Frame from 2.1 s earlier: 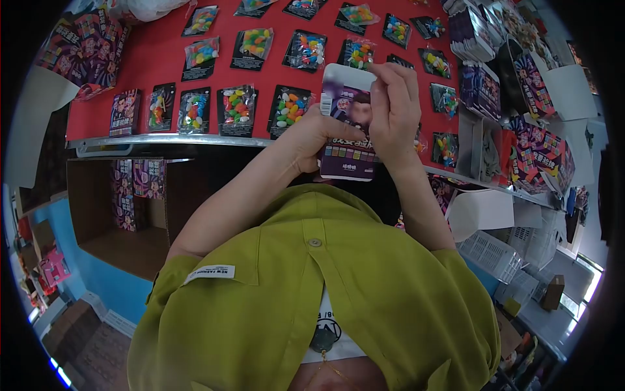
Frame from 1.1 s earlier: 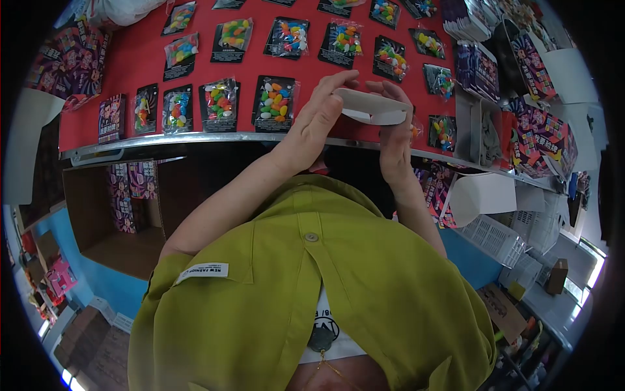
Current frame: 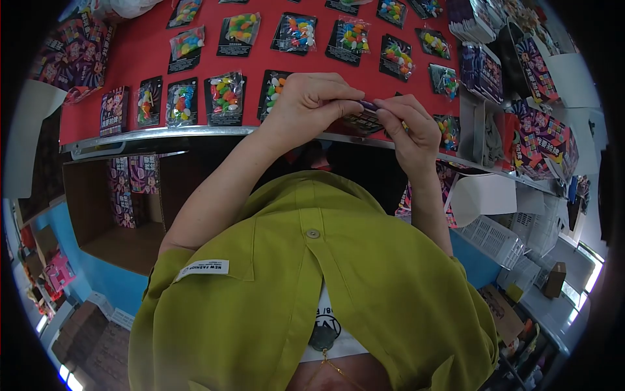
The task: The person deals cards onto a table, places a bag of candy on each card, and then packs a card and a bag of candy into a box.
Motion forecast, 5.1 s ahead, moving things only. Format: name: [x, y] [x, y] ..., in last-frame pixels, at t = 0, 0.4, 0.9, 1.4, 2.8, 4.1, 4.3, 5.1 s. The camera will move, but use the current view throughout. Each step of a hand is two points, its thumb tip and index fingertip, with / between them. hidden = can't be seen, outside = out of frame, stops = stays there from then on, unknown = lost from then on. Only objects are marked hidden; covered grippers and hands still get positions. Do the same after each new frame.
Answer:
purple printed candy box: [364, 115] [362, 117] [214, 89] [181, 95] [313, 102] [329, 108] [329, 110] [332, 117]
left hand: [354, 111]/[363, 96] [347, 121]/[360, 101] [194, 77]/[229, 49] [189, 90]/[200, 61] [303, 89]/[329, 75] [317, 110]/[322, 96] [317, 105]/[320, 96] [312, 121]/[321, 97]
right hand: [378, 117]/[377, 103] [376, 122]/[377, 107] [295, 100]/[296, 70] [280, 91]/[288, 76] [339, 104]/[328, 91] [346, 117]/[344, 100] [347, 117]/[345, 102] [351, 124]/[352, 101]

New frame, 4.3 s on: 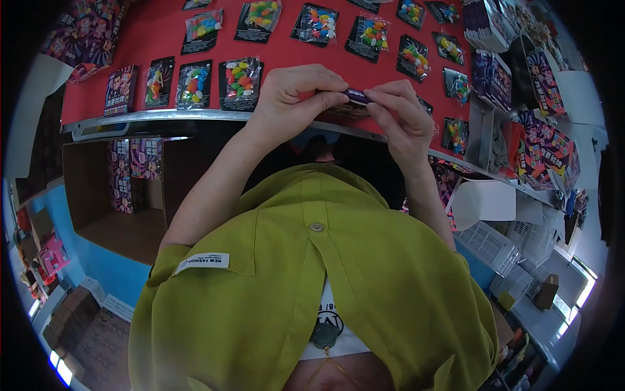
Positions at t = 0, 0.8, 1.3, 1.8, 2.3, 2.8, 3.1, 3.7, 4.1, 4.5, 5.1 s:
purple printed candy box: [353, 102] [357, 107] [348, 106] [368, 87] [264, 14] [128, 81] [118, 85] [116, 90] stops
purple printed candy box: hidden hidden hidden hidden hidden hidden [520, 67] [323, 87] [336, 100] [343, 113] [359, 99]
left hand: [340, 97]/[343, 87] [333, 112]/[347, 88] [327, 110]/[352, 91] [382, 105]/[369, 70] [276, 29]/outside [129, 76]/[122, 61] [133, 67]/[116, 47] [341, 101]/[345, 83] [349, 105]/[352, 84] [333, 82]/[339, 91] [306, 78]/[309, 70]
right hand: [367, 111]/[367, 96] [371, 118]/[375, 95] [363, 120]/[359, 102] [441, 86]/[451, 66] [491, 76]/[491, 81] [501, 82]/[502, 84] [518, 82]/[519, 85] [348, 81]/[341, 53] [370, 67]/[379, 40] [372, 88]/[366, 85] [375, 115]/[382, 94]

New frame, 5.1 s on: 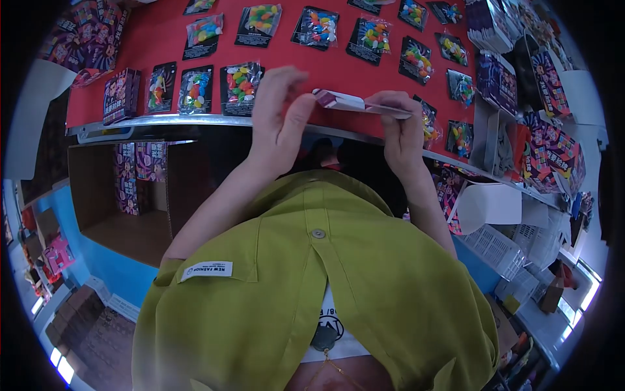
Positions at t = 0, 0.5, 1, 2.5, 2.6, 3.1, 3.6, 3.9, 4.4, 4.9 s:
purple printed candy box: [359, 104] [360, 85] [361, 97] [180, 147] [173, 146] [199, 137] [263, 132] [282, 109] [321, 102] [326, 91]
bag of colorful candy: [242, 83] [242, 83] [242, 83] [240, 84] [244, 84] [248, 69] [270, 68] [297, 83] [352, 57] hidden
black printed cards: [240, 101] [240, 101] [240, 101] [239, 101] [242, 100] [230, 70] [242, 71] [266, 78] [327, 84] [330, 84]
left hand: [304, 84]/[309, 75] [325, 75]/[340, 62] [345, 110]/[354, 90] [171, 159]/[187, 107] [168, 159]/[183, 111] [193, 146]/[202, 113] [260, 152]/[280, 108] [284, 131]/[304, 86] [317, 128]/[336, 90] [317, 135]/[338, 81]
right hand: [376, 119]/[383, 98] [398, 86]/[376, 65] [381, 108]/[378, 84] [243, 75]/[241, 51] [247, 77]/[249, 55] [257, 58]/[254, 39] [283, 51]/[284, 26] [312, 75]/[298, 55] [368, 62]/[369, 43] [361, 82]/[351, 54]

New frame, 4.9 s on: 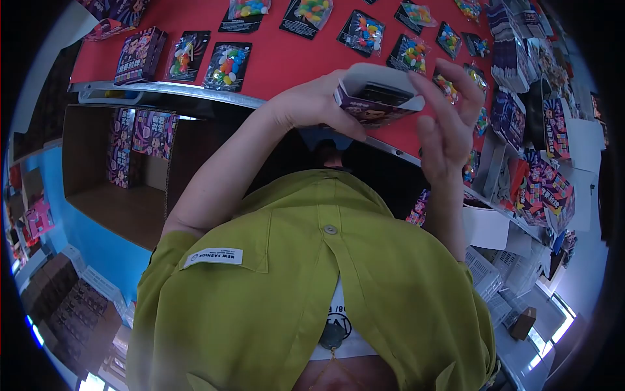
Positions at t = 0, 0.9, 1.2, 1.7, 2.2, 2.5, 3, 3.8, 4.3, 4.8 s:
purple printed candy box: [377, 100] [372, 105] [363, 105] [367, 107] [362, 106] [363, 109] [345, 90] [145, 51] [141, 48] [135, 50]
purple printed candy box: hidden hidden hidden hidden hidden hidden hidden hidden [512, 114] [504, 100]
left hand: [363, 139]/[387, 92] [344, 105]/[365, 91] [344, 92]/[360, 79] [355, 111]/[364, 99] [360, 100]/[360, 93] [358, 104]/[358, 98] [367, 132]/[361, 82] [151, 52]/[142, 25] [153, 37]/[129, 9] [409, 91]/[392, 35]
right hand: [423, 103]/[424, 76] [394, 108]/[394, 82] [384, 115]/[382, 96] [379, 115]/[379, 96] [381, 111]/[378, 95] [383, 114]/[380, 97] [361, 115]/[366, 90] [489, 109]/[493, 101] [508, 116]/[508, 115] [503, 101]/[507, 98]

